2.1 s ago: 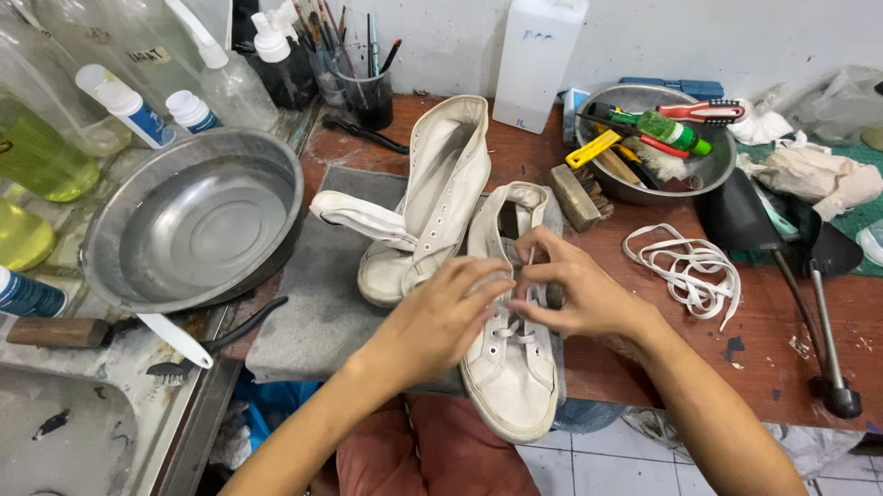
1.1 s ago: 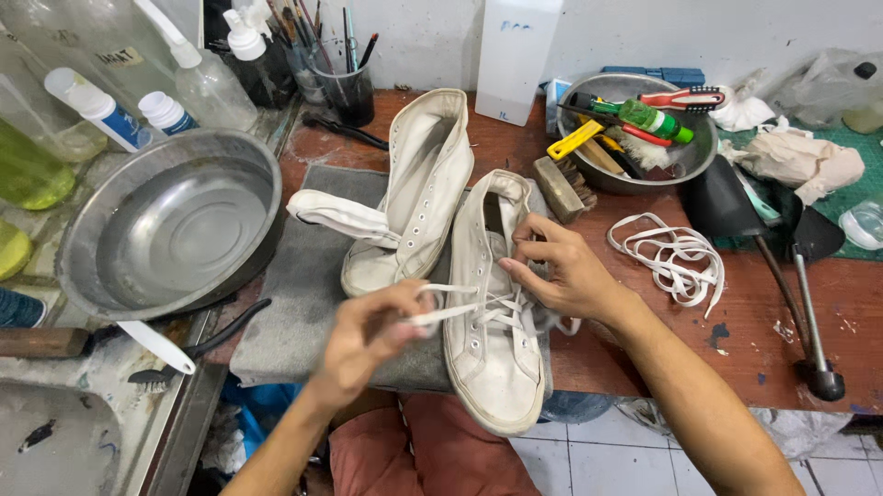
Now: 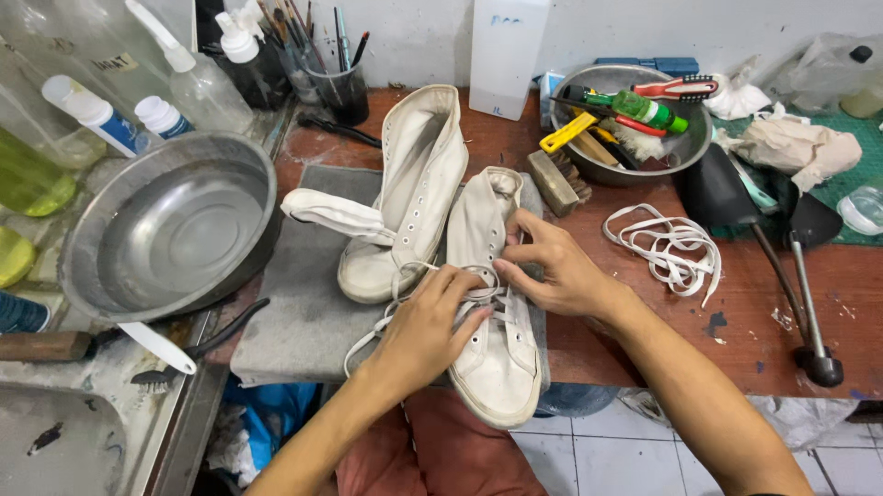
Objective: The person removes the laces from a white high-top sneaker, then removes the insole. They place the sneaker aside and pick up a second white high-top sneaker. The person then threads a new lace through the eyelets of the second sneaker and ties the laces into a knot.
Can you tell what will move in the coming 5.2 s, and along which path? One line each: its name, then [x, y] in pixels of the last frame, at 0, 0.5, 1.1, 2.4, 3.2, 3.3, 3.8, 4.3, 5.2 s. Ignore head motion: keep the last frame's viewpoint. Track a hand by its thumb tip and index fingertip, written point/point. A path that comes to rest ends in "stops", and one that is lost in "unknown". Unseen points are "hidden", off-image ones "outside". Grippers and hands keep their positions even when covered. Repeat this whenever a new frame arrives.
white high-top sneaker: [494, 303] [494, 299] [491, 302] [499, 268] stops
white shoelace: [439, 292] [394, 273] [472, 294] [531, 253] [550, 244] [556, 250] [520, 268] [530, 258] [492, 254]
left hand: [485, 313]/[485, 285] [365, 236]/[365, 226] [470, 277]/[517, 244] [486, 222]/[467, 244] [482, 220]/[463, 245] [483, 221]/[464, 246] [482, 217]/[463, 245] [521, 282]/[495, 279] [514, 252]/[504, 240]
right hand: [495, 265]/[511, 277] [493, 275]/[513, 279] [501, 296]/[505, 290] [564, 197]/[568, 218] [602, 180]/[590, 196] [606, 181]/[604, 197] [519, 249]/[529, 255] [538, 268]/[548, 237] [513, 267]/[511, 263]

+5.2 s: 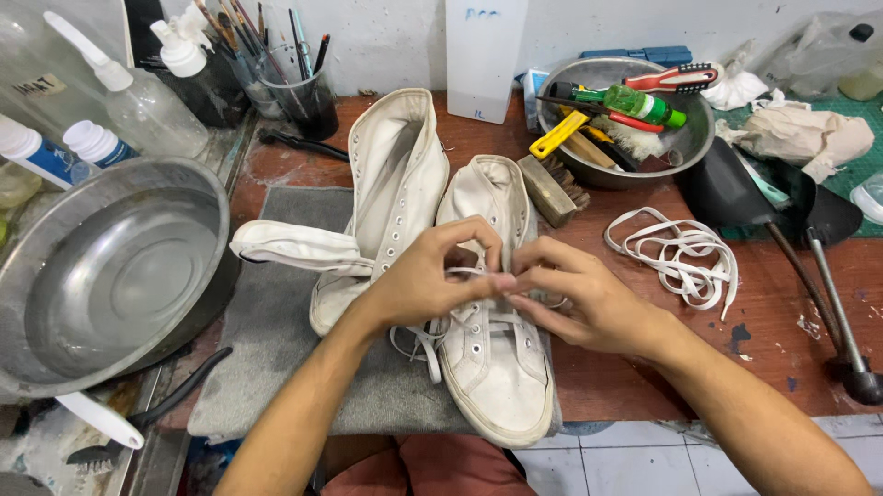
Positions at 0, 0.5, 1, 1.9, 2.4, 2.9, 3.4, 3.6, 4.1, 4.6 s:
white shoelace: [486, 287] [447, 272] [442, 280] [420, 280] [485, 303] [448, 283] [442, 301] [448, 330] [500, 311] [559, 262]
left hand: [513, 286]/[499, 270] [457, 211]/[469, 213] [463, 210]/[461, 212] [346, 173]/[369, 178] [519, 311]/[499, 299] [442, 201]/[468, 209] [484, 234]/[487, 195] [476, 253]/[512, 248] [485, 257]/[511, 250] [519, 303]/[525, 260]
right hand: [512, 300]/[509, 296] [495, 311]/[490, 283] [493, 312]/[490, 292] [494, 303]/[489, 278] [516, 268]/[508, 269] [513, 271]/[507, 273] [485, 343]/[493, 321] [487, 332]/[497, 331] [504, 317]/[523, 312] [614, 221]/[514, 267]

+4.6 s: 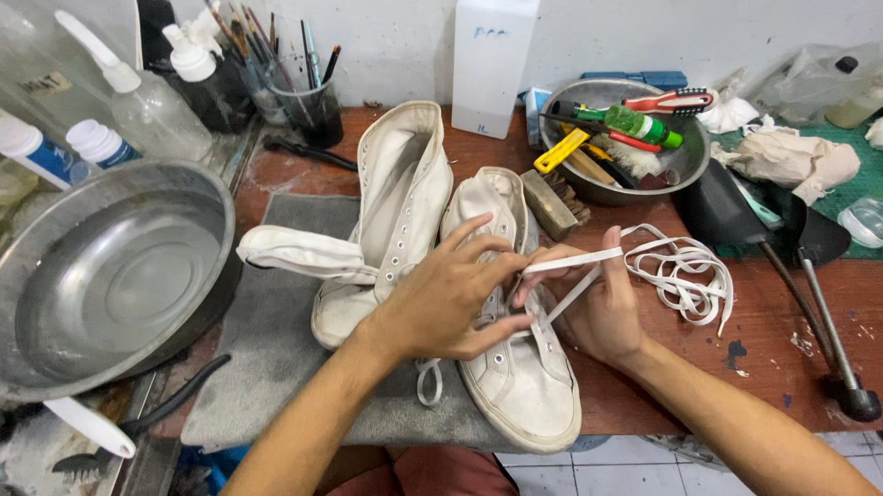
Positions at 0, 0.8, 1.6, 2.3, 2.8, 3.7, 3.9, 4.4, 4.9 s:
white shoelace: [566, 276] [599, 253] [535, 307] [538, 303] [543, 283] [560, 275] [551, 303] [529, 301] [548, 281]
left hand: [526, 315]/[533, 273] [527, 290]/[529, 281] [508, 272]/[517, 240] [498, 268]/[515, 251] [521, 287]/[505, 289] [513, 276]/[489, 288] stops
right hand: [620, 237]/[521, 280] [649, 194]/[625, 186] [508, 307]/[531, 313] [515, 324]/[537, 309] [539, 270]/[535, 279] [573, 217]/[551, 246] [586, 211]/[581, 240] [508, 324]/[510, 290] [566, 238]/[560, 246]

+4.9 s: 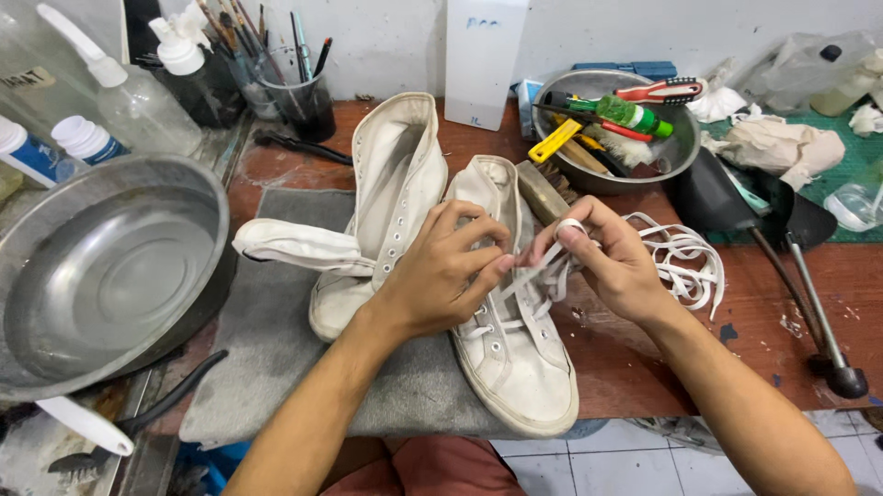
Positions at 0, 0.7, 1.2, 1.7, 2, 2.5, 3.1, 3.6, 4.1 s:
white shoelace: [546, 269] [543, 296] [533, 304] [531, 287] [501, 287] [457, 259] [523, 256] [546, 246] [496, 256]
left hand: [509, 260]/[491, 275] [518, 265]/[478, 284] [516, 266]/[476, 287] [539, 298]/[534, 285] [497, 263]/[517, 257] [434, 205]/[467, 230] [529, 283]/[510, 245] [511, 259]/[523, 254] [463, 218]/[484, 203]
right hand: [563, 226]/[557, 234] [515, 303]/[532, 286] [523, 320]/[538, 310] [522, 279]/[531, 278] [506, 313]/[511, 271] [504, 295]/[513, 299] [525, 270]/[516, 273] [568, 235]/[558, 230] [506, 298]/[504, 302]

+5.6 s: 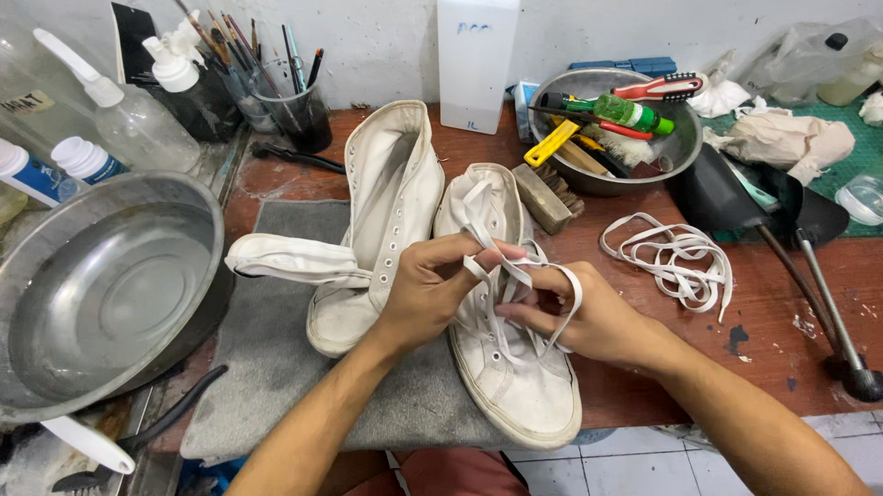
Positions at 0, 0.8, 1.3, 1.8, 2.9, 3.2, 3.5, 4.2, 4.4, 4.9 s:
white shoelace: [513, 276] [561, 260] [516, 283] [560, 276] [517, 268] [515, 277] [510, 285] [508, 285] [513, 286] [523, 282]
left hand: [503, 254]/[514, 256] [518, 285]/[506, 298] [510, 272]/[511, 253] [539, 310]/[535, 281] [487, 234]/[488, 229] [488, 238]/[518, 251] [502, 253]/[510, 252] [505, 259]/[509, 261] [508, 270]/[518, 256] [513, 338]/[519, 266]
right hand: [497, 316]/[526, 314] [579, 235]/[587, 228] [510, 305]/[507, 303] [537, 275]/[542, 247] [528, 274]/[517, 265] [516, 280]/[507, 275] [507, 290]/[502, 291] [505, 297]/[502, 287] [513, 290]/[520, 267] [522, 266]/[523, 254]

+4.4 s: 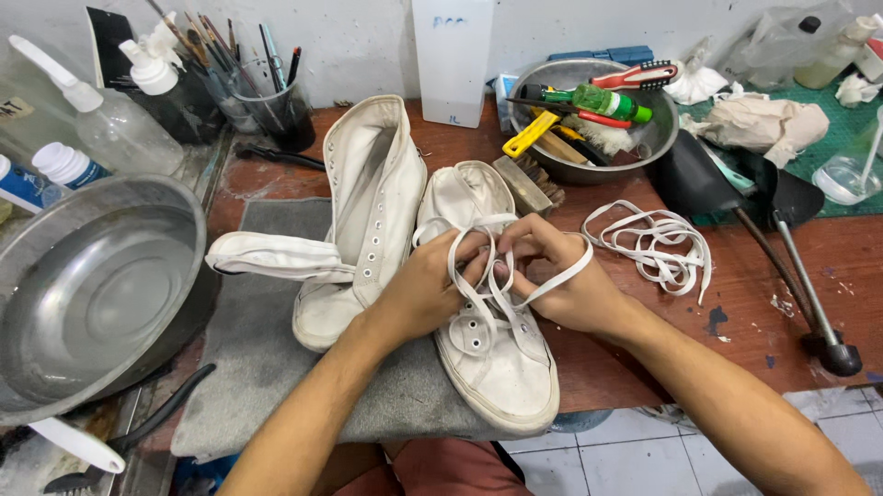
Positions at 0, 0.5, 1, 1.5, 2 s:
white shoelace: [494, 273] [505, 269] [498, 272] [495, 296] [588, 233]
left hand: [488, 257]/[498, 243] [496, 324]/[500, 253] [480, 307]/[501, 261] [498, 269]/[503, 251] [492, 253]/[489, 222]
right hand: [495, 277]/[500, 254] [502, 253]/[503, 241] [503, 251]/[503, 238] [479, 325]/[470, 250] [629, 189]/[617, 181]

